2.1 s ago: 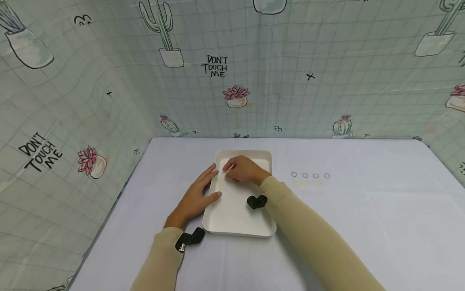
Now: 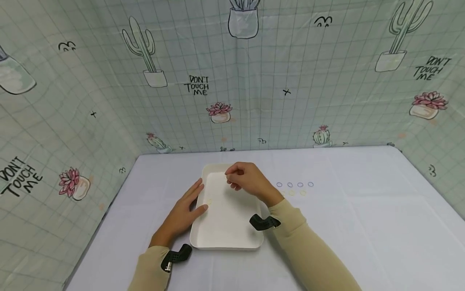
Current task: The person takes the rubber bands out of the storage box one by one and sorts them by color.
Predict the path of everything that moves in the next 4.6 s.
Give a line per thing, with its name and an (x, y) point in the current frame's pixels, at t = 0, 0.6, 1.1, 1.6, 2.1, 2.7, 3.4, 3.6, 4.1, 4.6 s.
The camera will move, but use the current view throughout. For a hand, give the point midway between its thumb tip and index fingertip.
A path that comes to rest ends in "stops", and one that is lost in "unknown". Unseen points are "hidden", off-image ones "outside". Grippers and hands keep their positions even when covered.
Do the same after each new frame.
yellow rubber band: (226, 177) (260, 182) (283, 181) (297, 179) (312, 182) (316, 188) (313, 191) stops
right hand: (229, 176) (262, 179) (284, 178) (297, 175) (313, 178) (316, 184) (313, 188) (313, 188) (317, 184) (315, 179)

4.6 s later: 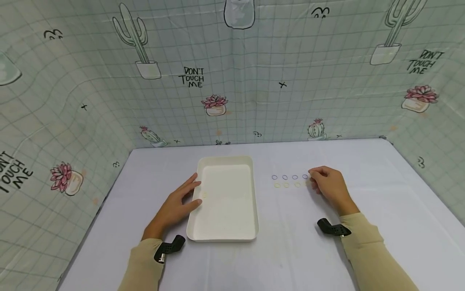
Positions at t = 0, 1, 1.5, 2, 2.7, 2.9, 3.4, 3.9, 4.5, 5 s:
right hand: (310, 172) (263, 167) (246, 167) (231, 164) (214, 180) (211, 182) (209, 188) (208, 190) (211, 191) (207, 194)

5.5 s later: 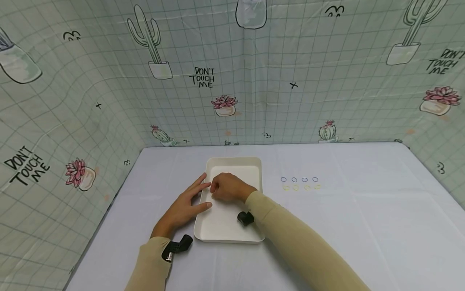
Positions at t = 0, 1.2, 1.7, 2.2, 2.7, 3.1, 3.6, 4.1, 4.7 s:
yellow rubber band: (211, 193) (223, 181) (238, 178) (265, 177) (282, 176) (295, 177) (316, 175) (326, 178) (325, 185)
right hand: (215, 194) (225, 181) (240, 177) (266, 175) (285, 174) (297, 173) (315, 172) (327, 175) (326, 183)

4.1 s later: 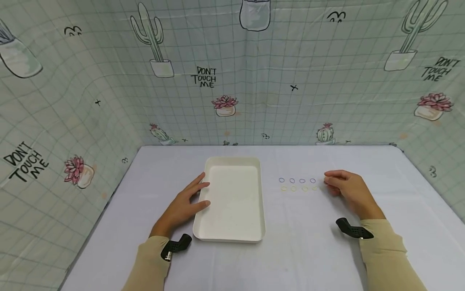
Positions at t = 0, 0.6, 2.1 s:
right hand: (324, 176) (323, 185) (326, 186)

